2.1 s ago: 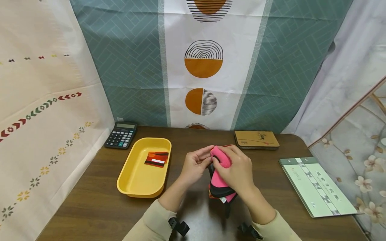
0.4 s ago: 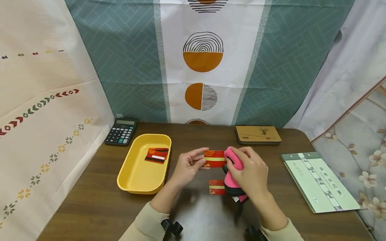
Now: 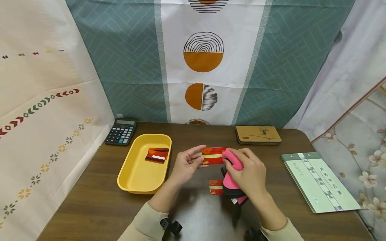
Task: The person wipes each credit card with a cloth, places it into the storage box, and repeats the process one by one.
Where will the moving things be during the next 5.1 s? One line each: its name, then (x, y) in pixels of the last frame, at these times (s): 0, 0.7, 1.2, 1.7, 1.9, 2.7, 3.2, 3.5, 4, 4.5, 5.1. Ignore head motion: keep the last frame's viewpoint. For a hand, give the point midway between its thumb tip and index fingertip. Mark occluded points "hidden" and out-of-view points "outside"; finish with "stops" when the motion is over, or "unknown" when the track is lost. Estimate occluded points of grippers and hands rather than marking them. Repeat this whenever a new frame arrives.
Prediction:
pink cloth with black trim: (232, 175) (242, 170) (238, 171) (231, 172) (230, 172) (220, 175) (224, 177) (235, 171) (222, 177) (233, 180) (219, 183)
red credit card: (214, 155) (210, 149) (206, 150) (212, 153) (214, 155) (216, 154) (217, 154) (217, 157) stops
left hand: (205, 153) (198, 150) (194, 147) (201, 149) (204, 151) (210, 154) (206, 152) (206, 154) (212, 156) (209, 157) (206, 158)
right hand: (225, 157) (239, 147) (233, 150) (223, 152) (222, 152) (212, 153) (218, 158) (230, 150) (215, 158) (227, 161) (211, 165)

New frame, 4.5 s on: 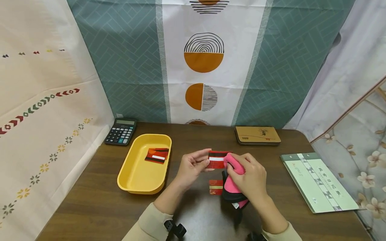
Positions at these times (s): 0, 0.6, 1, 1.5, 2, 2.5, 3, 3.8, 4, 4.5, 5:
pink cloth with black trim: (233, 180) (219, 183) (236, 171) (240, 171) (240, 171) (239, 171) (240, 172) (243, 174) stops
red credit card: (220, 159) (219, 158) (212, 159) (183, 146) (156, 140) (157, 153) stops
left hand: (210, 157) (207, 158) (200, 155) (170, 142) (144, 139) (145, 151) (148, 145) (197, 162) (204, 171) (213, 185) (212, 187)
right hand: (227, 161) (212, 165) (229, 151) (235, 149) (235, 150) (233, 151) (235, 152) (237, 153) stops

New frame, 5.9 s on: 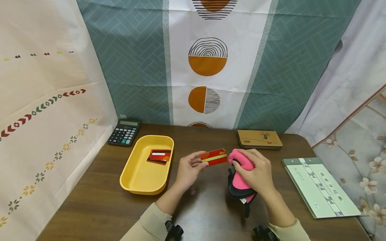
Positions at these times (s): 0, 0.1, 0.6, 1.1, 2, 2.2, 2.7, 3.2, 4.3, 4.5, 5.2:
pink cloth with black trim: (241, 177) (240, 177) (237, 171) (234, 168) (227, 176) (233, 176) (227, 174) (225, 176) (245, 170) (245, 169) (237, 173)
red credit card: (213, 157) (212, 154) (215, 149) (218, 151) (222, 149) (217, 151) (216, 157) (224, 153) (215, 154) (214, 153) (212, 149)
left hand: (206, 158) (204, 155) (204, 148) (209, 150) (209, 148) (206, 150) (214, 157) (214, 155) (203, 154) (202, 153) (201, 151)
right hand: (234, 157) (233, 157) (229, 151) (226, 148) (215, 158) (223, 157) (219, 154) (217, 158) (241, 149) (241, 150) (230, 153)

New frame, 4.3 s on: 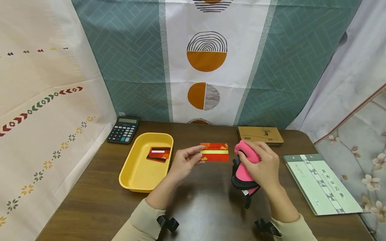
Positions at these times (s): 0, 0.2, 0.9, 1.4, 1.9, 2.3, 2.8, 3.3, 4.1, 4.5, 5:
pink cloth with black trim: (245, 168) (245, 168) (237, 172) (234, 171) (236, 168) (226, 167) (232, 166) (234, 165) (222, 169) (232, 168) (239, 167)
red credit card: (215, 152) (213, 151) (211, 147) (212, 151) (215, 152) (216, 150) (218, 147) (216, 147) (213, 151) (212, 152) (191, 143)
left hand: (202, 152) (201, 151) (200, 149) (201, 148) (204, 150) (212, 148) (208, 146) (205, 147) (211, 151) (200, 148) (178, 143)
right hand: (240, 147) (241, 148) (230, 152) (226, 151) (227, 146) (218, 146) (224, 146) (228, 145) (216, 148) (228, 146) (236, 146)

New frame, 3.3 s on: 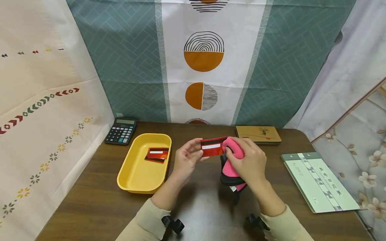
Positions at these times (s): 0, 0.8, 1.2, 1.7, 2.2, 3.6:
pink cloth with black trim: (232, 165) (220, 169) (230, 167) (237, 167) (238, 168) (246, 175)
red credit card: (214, 147) (211, 150) (210, 152) (189, 144) (164, 141) (156, 159)
left hand: (203, 147) (209, 151) (198, 148) (176, 143) (152, 140) (148, 146)
right hand: (226, 144) (214, 147) (225, 146) (233, 145) (233, 148) (239, 156)

